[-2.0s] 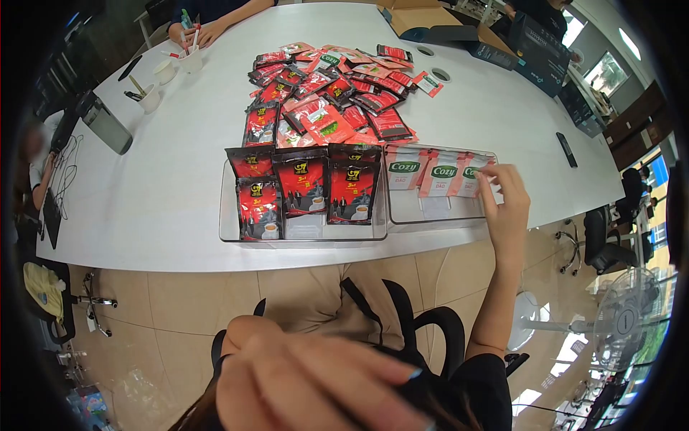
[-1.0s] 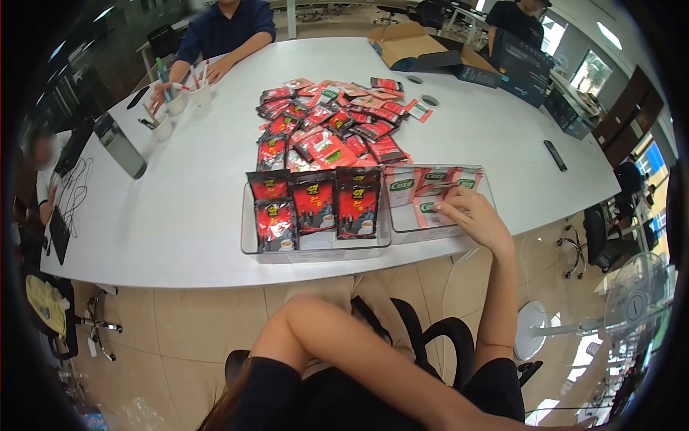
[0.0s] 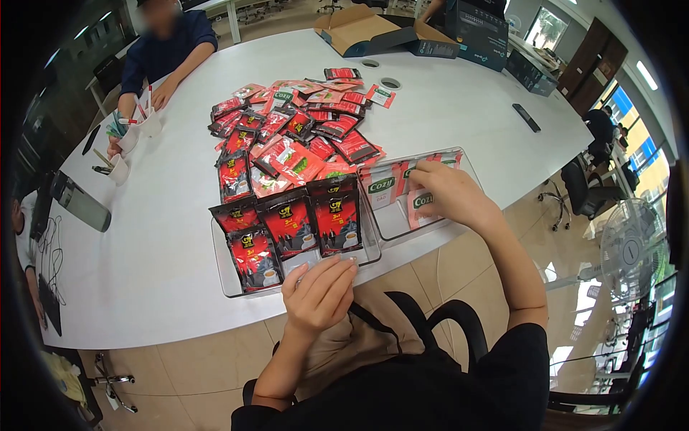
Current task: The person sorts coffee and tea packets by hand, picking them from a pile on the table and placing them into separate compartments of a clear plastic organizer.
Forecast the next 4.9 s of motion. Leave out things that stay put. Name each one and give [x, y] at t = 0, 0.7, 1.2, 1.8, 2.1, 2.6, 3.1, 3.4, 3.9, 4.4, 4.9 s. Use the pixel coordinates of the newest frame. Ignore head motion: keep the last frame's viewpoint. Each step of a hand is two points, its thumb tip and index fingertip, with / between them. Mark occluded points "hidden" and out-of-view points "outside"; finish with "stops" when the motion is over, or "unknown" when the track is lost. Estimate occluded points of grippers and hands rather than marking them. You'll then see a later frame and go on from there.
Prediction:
pink Cozy tea packet: [424, 206] [441, 185] [442, 173] stops
red and black G7 coffee packet: [255, 259] [255, 259] [255, 259] [255, 259] [255, 259] [250, 258] [246, 236] stops
left hand: [344, 279]/[351, 267] [342, 279]/[351, 267] [340, 279]/[351, 267] [294, 291]/[291, 281] [192, 292]/[178, 276] [191, 310]/[169, 275] [183, 343]/[160, 305] [199, 340]/[171, 307] [205, 339]/[175, 315] [184, 316]/[159, 293] [194, 302]/[176, 283]
right hand: [424, 207]/[421, 187] [428, 184]/[433, 171] [430, 205]/[435, 204] [429, 203]/[429, 188] [334, 273]/[325, 243] [262, 328]/[244, 286] [260, 314]/[242, 270] [258, 313]/[240, 266] [261, 311]/[241, 266] [262, 309]/[246, 266] [263, 311]/[246, 270]

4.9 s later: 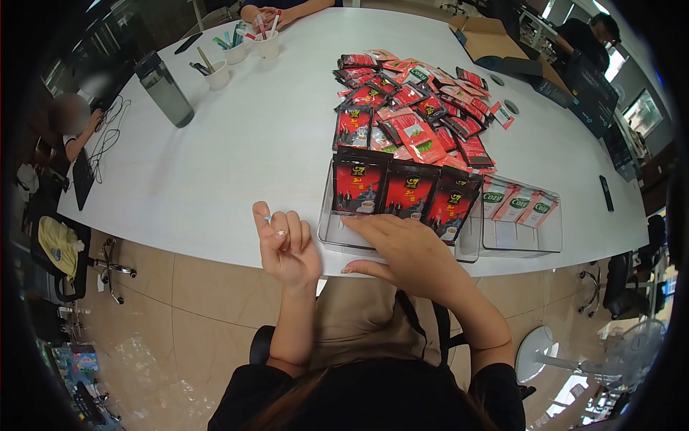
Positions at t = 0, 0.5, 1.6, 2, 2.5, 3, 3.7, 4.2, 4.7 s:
red and black G7 coffee packet: [357, 186] [355, 214] stops
bunch of pink Cozy tea packets: [418, 137] [418, 137] [418, 137] [415, 132] [455, 105] [508, 115] [503, 114] [502, 114] [511, 109]
left hand: [279, 232]/[265, 205] [281, 231]/[271, 213] [278, 231]/[270, 219] [278, 231]/[267, 217] [275, 234]/[265, 218] [278, 240]/[265, 221] [280, 240]/[263, 223] stops
right hand: [352, 269]/[353, 222] [386, 283]/[387, 242] [415, 212]/[415, 185] [420, 156]/[446, 144] [453, 113]/[465, 109] [507, 114]/[513, 116] [501, 125]/[510, 115] [501, 126]/[507, 107] [505, 109]/[510, 108]

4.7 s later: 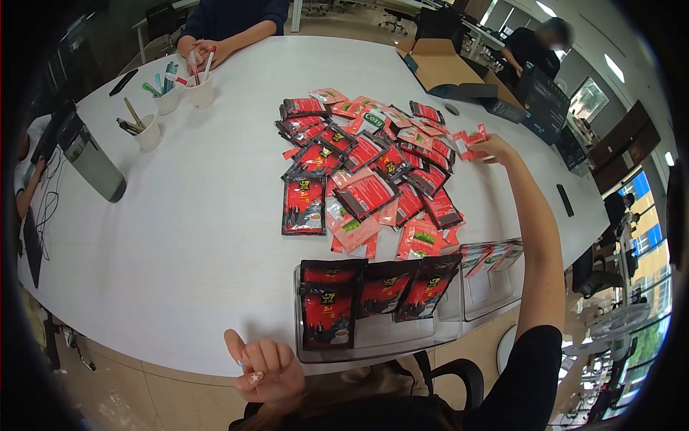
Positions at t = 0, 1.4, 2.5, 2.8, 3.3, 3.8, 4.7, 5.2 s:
bunch of pink Cozy tea packets: [470, 143] [419, 105] [405, 102] [432, 97] [471, 355] [458, 363] [409, 370] [410, 366]
pink Cozy tea packet: hidden hidden hidden hidden hidden [473, 333] [485, 283] [472, 275]
left hand: [256, 372]/[235, 354] [214, 369]/[237, 352] [218, 358]/[238, 351] [243, 351]/[256, 353] [442, 386]/[414, 335] [457, 362]/[441, 316] [405, 362]/[413, 328] [403, 359]/[412, 326]
right hand: [465, 146]/[469, 143] [417, 109]/[421, 108] [410, 114]/[418, 107] [430, 117]/[433, 113] [476, 352]/[478, 329] [480, 344]/[496, 314] [487, 284]/[493, 271] [469, 283]/[477, 242]

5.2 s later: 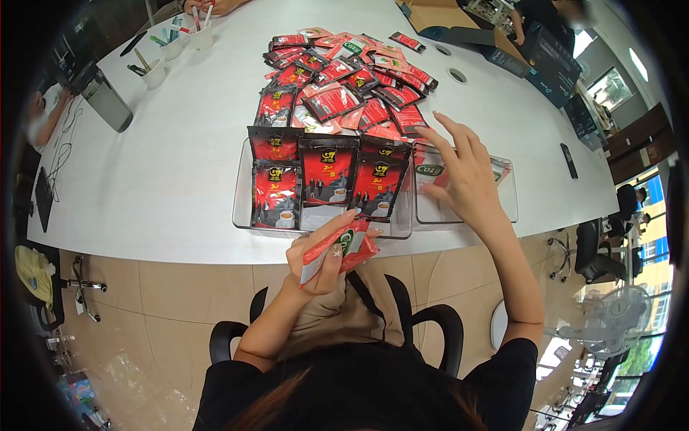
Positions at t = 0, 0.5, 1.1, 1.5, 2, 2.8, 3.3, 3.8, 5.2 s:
bunch of pink Cozy tea packets: [338, 248] [344, 246] [346, 243] [351, 249] [351, 252] [350, 257] [388, 253] [388, 273] [492, 178]
pink Cozy tea packet: hidden hidden hidden [471, 191] [456, 180] [461, 177] stops
left hand: [337, 244]/[349, 208] [344, 241]/[351, 209] [353, 246]/[352, 215] [375, 254]/[359, 220] unknown
right hand: [430, 188]/[425, 130] [428, 187]/[427, 121] [377, 242]/[384, 222] [496, 191]/[501, 183] [463, 189]/[467, 148] [458, 194]/[469, 128] [414, 280]/[418, 252] [397, 299]/[409, 275] [493, 187]/[505, 155]

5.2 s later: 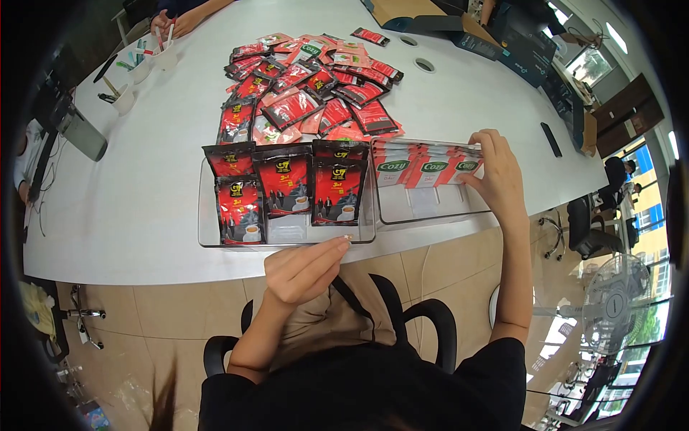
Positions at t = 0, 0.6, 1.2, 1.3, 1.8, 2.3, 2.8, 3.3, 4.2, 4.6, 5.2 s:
bunch of pink Cozy tea packets: hidden hidden hidden hidden [350, 49] [351, 47] [347, 50] [314, 40] [347, 188] [330, 258] [321, 265]
right hand: [466, 177]/[475, 142] [465, 173]/[482, 141] [398, 80]/[398, 67] [376, 65]/[377, 59] [341, 76]/[351, 66] [356, 37]/[362, 35] [347, 42]/[348, 33] [311, 41]/[321, 37] [381, 195]/[365, 168] [335, 282]/[352, 259] [459, 234]/[480, 218]

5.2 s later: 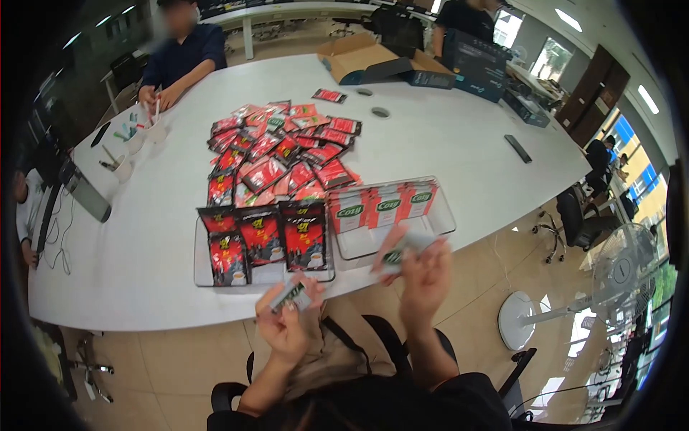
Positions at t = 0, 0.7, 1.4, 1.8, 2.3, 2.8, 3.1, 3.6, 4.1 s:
bunch of pink Cozy tea packets: [292, 295] [269, 284] [273, 286] [277, 281] [285, 274] [287, 300] [273, 299] [287, 295] [294, 302]
pink Cozy tea packet: [404, 251] [395, 206] [367, 203] [354, 218] [349, 216] stops
pink Cozy tea packet: hidden hidden hidden hidden hidden [297, 290] [394, 215] [380, 217] [380, 219]
left hand: [289, 306]/[275, 280] [269, 290]/[258, 270] [274, 294]/[270, 274] [282, 289]/[273, 268] [283, 289]/[273, 269] [274, 318]/[292, 288] [266, 318]/[285, 281] [295, 299]/[288, 281] [302, 298]/[293, 283]
right hand: [403, 255]/[420, 238] [394, 210]/[397, 201] [360, 222]/[350, 191] [343, 281]/[319, 233] [377, 385]/[335, 383] [327, 279]/[322, 266] [410, 214]/[414, 200] [389, 214]/[391, 201] [385, 214]/[389, 197]

